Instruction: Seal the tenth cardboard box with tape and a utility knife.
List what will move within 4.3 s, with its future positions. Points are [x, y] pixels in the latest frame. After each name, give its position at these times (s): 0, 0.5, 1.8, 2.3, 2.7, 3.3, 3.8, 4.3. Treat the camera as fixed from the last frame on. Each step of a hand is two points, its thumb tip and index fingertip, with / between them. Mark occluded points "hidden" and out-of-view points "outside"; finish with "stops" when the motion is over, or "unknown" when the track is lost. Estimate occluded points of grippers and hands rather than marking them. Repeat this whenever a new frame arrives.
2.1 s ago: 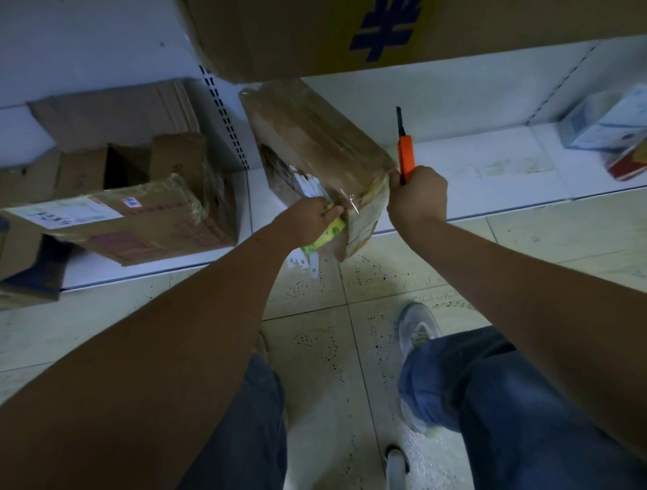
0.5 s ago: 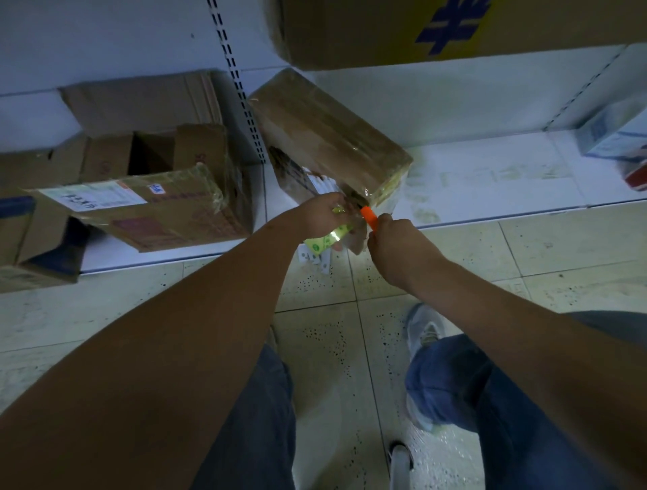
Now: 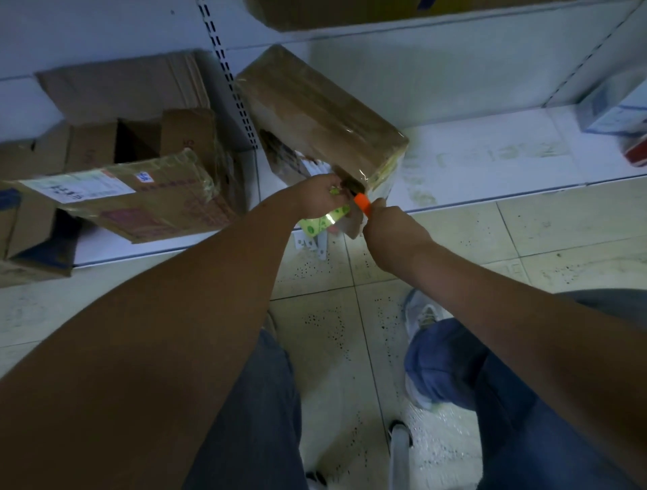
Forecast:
flat cardboard box with grill drawing: [318, 133] [318, 133] [295, 130] [241, 184] stops
yellow-green roll of clear tape: [323, 219] [295, 218] [268, 217] [181, 287] [118, 420] [256, 397] [335, 412] [341, 424]
orange utility knife: [362, 203] [377, 213] [319, 156] [311, 199] [347, 208] [377, 156] [460, 219] [471, 217]
left hand: [347, 196]/[345, 191] [322, 200]/[318, 201] [287, 187]/[288, 198] [157, 209]/[200, 217] [60, 318]/[153, 308] [245, 283]/[300, 319] [337, 327]/[351, 307] [371, 352]/[386, 339]
right hand: [385, 233]/[382, 215] [391, 239]/[385, 222] [306, 167]/[331, 172] [207, 194]/[215, 195] [142, 299]/[175, 277] [258, 282]/[314, 302] [337, 309]/[375, 338] [358, 318]/[403, 341]

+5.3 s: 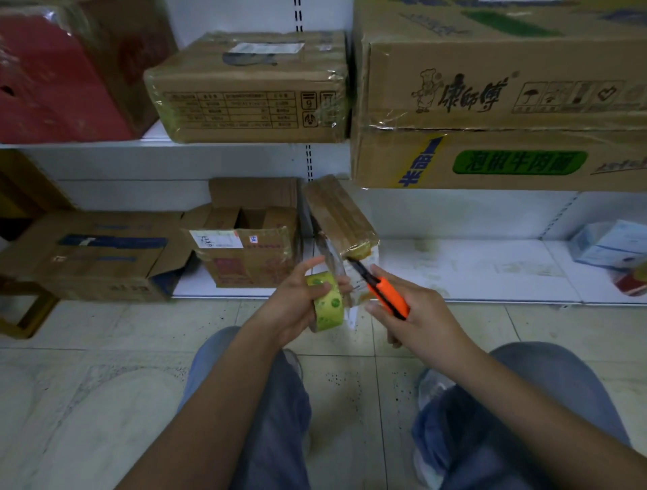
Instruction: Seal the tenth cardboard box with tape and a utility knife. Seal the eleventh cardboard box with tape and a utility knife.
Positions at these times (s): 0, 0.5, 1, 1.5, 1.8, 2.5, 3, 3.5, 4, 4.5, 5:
flat cardboard box with grill drawing: [342, 232] [335, 229] [347, 237] [338, 309] [253, 249] outside outside outside outside outside hidden
small cardboard box with red print and white label: [249, 237] [249, 237] [249, 237] [249, 237] [249, 237] [249, 237] [249, 237] [249, 237] [249, 237] [237, 230] [311, 249]
yellow-green roll of clear tape: [326, 301] [297, 287] [294, 287] [250, 396] [150, 386] outside outside outside outside [188, 273] [255, 265]
orange utility knife: [387, 295] [352, 231] [377, 239] [425, 315] [412, 273] outside outside outside [147, 214] [268, 232] [351, 263]
left hand: [327, 288]/[325, 261] [307, 267]/[305, 257] [301, 271]/[298, 260] [236, 377]/[225, 356] [137, 375]/[110, 342] outside outside outside outside [195, 257]/[193, 260] [267, 265]/[270, 256]
right hand: [366, 305]/[360, 280] [330, 250]/[369, 208] [356, 264]/[377, 222] [398, 371]/[410, 295] [350, 348]/[380, 233] outside outside outside [141, 225]/[147, 225] [262, 245]/[269, 236] [358, 271]/[358, 275]

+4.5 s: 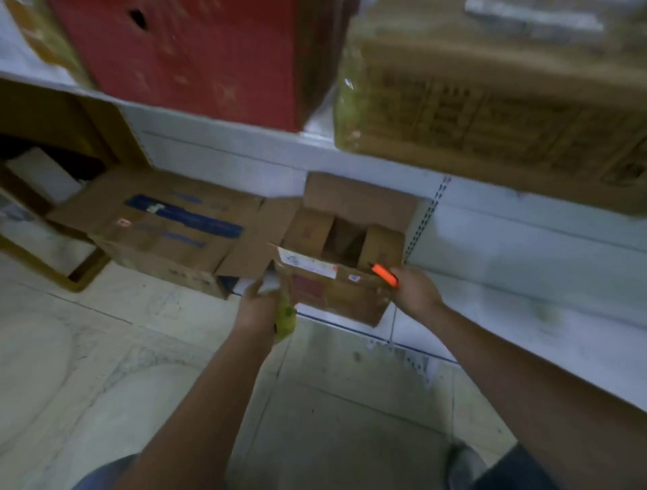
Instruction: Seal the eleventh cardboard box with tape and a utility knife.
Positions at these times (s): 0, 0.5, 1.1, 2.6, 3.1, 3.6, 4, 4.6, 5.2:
small cardboard box with red print and white label: [342, 258] [446, 319] [487, 367] [437, 376] [433, 380] [437, 330] [424, 298] [486, 320] [486, 320]
yellow-green roll of clear tape: [282, 316] [367, 323] [404, 342] [338, 390] [339, 374] [368, 303] [361, 258] [456, 362] [461, 269]
orange utility knife: [384, 275] [501, 359] [516, 365] [477, 316] [480, 320] [511, 325] [483, 298] [504, 320] [526, 273]
left hand: [294, 293]/[292, 299] [385, 330]/[385, 312] [418, 354]/[428, 356] [360, 376]/[343, 363] [359, 361]/[343, 340] [393, 304]/[392, 295] [390, 267]/[383, 260] [492, 327]/[496, 334] [471, 269]/[452, 269]
right hand: [375, 293]/[382, 278] [513, 378]/[510, 380] [514, 376]/[509, 363] [458, 294]/[476, 311] [450, 325]/[486, 329] [494, 315]/[502, 329] [476, 295]/[479, 304] [462, 339]/[474, 312] [494, 261]/[497, 272]

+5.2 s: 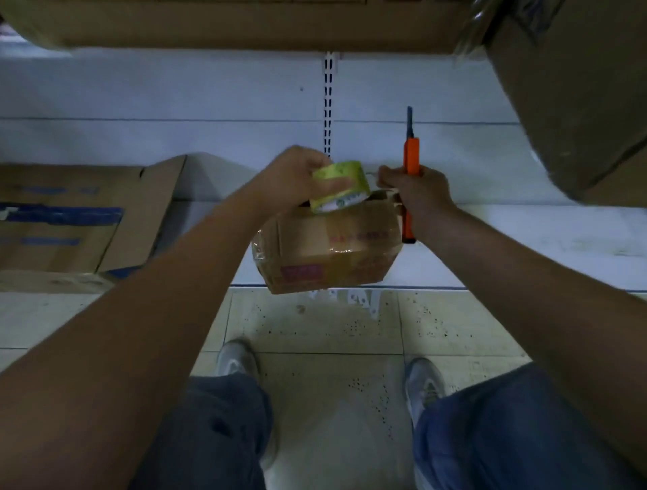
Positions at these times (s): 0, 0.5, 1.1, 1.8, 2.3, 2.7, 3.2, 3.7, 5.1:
small cardboard box with red print and white label: [326, 240] [319, 221] [317, 226] [316, 226] [317, 233] [319, 231] [319, 228] [335, 235] [414, 223]
yellow-green roll of clear tape: [339, 186] [343, 192] [332, 193] [335, 195] [296, 194] [194, 220] [224, 255] [254, 288] [379, 291]
orange utility knife: [410, 172] [392, 193] [414, 201] [415, 228] [380, 198] [380, 197] [378, 189] [386, 179] [403, 245]
left hand: [347, 182]/[330, 188] [328, 202]/[317, 193] [310, 193]/[301, 194] [315, 200]/[300, 197] [272, 188]/[271, 185] [169, 220]/[168, 203] [249, 256]/[246, 225] [270, 258]/[271, 257] [390, 275]/[389, 271]
right hand: [376, 167]/[382, 179] [375, 188]/[383, 197] [396, 196]/[397, 201] [386, 218]/[404, 232] [376, 196]/[383, 211] [374, 195]/[383, 210] [371, 189]/[384, 197] [377, 185]/[385, 184] [406, 269]/[405, 239]

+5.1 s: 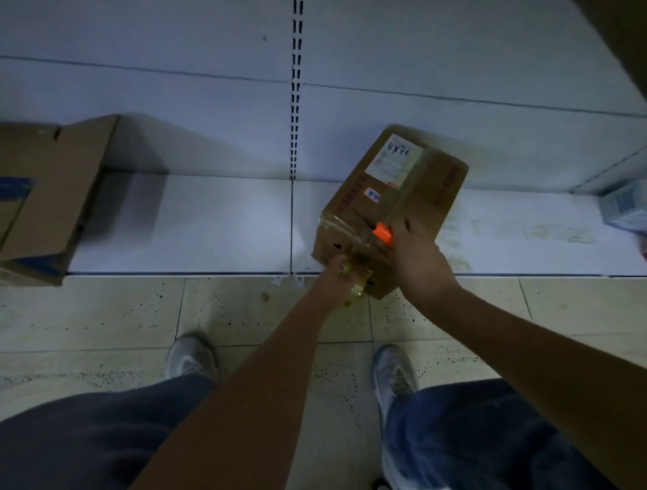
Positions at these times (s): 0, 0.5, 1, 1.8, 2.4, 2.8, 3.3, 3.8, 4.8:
small cardboard box with red print and white label: [389, 207] [404, 208] [404, 208] [404, 208] [404, 208] [406, 210] [424, 216] [438, 213] [459, 222]
yellow-green roll of clear tape: [353, 283] [351, 293] [305, 296] [383, 289] [327, 223] [365, 248] [408, 276] [384, 270] [370, 268]
orange utility knife: [382, 233] [367, 264] [379, 276] [448, 250] [494, 282] [474, 284] [487, 236] [466, 247] [418, 275]
left hand: [365, 266]/[364, 261] [357, 274]/[363, 272] [320, 276]/[320, 284] [399, 293]/[409, 249] [341, 236]/[334, 218] [353, 235]/[349, 226] [414, 289]/[405, 269] [408, 271]/[396, 237] [388, 259]/[386, 263]
right hand: [384, 260]/[384, 227] [376, 281]/[374, 278] [385, 282]/[382, 278] [413, 263]/[427, 272] [466, 279]/[467, 283] [456, 261]/[465, 286] [472, 238]/[495, 243] [453, 254]/[472, 242] [428, 299]/[426, 295]

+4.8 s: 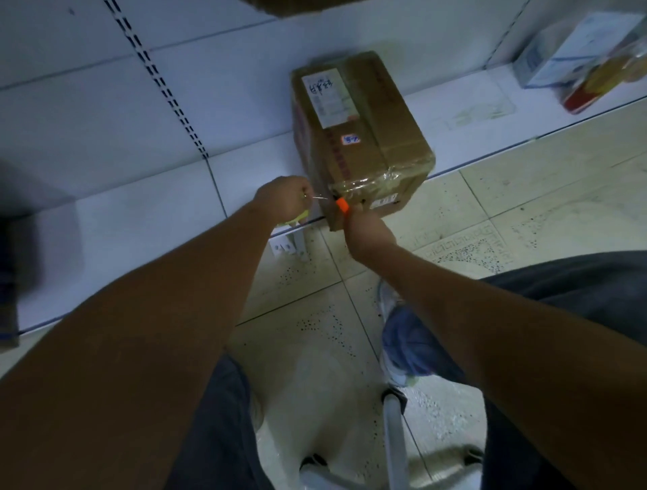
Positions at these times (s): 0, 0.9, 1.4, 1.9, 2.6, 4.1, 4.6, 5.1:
small cardboard box with red print and white label: [359, 139] [350, 152] [338, 151] [283, 184] [209, 182] [244, 166] [254, 159] [248, 168]
yellow-green roll of clear tape: [295, 215] [246, 224] [269, 196] [234, 241] [200, 246] [235, 240] [232, 224] [232, 241]
orange utility knife: [342, 204] [421, 160] [385, 182] [374, 167] [263, 168] [338, 162] [315, 170] [318, 182]
left hand: [309, 200]/[309, 205] [243, 187]/[232, 188] [259, 166]/[265, 177] [201, 212]/[187, 216] [224, 197]/[226, 207] [249, 233]/[226, 188] [273, 231]/[253, 182] [250, 251]/[238, 209]
right hand: [357, 223]/[356, 220] [407, 167]/[416, 174] [366, 198]/[376, 206] [363, 173]/[369, 188] [229, 192]/[233, 187] [325, 165]/[334, 173] [312, 178]/[314, 192] [311, 192]/[317, 207]

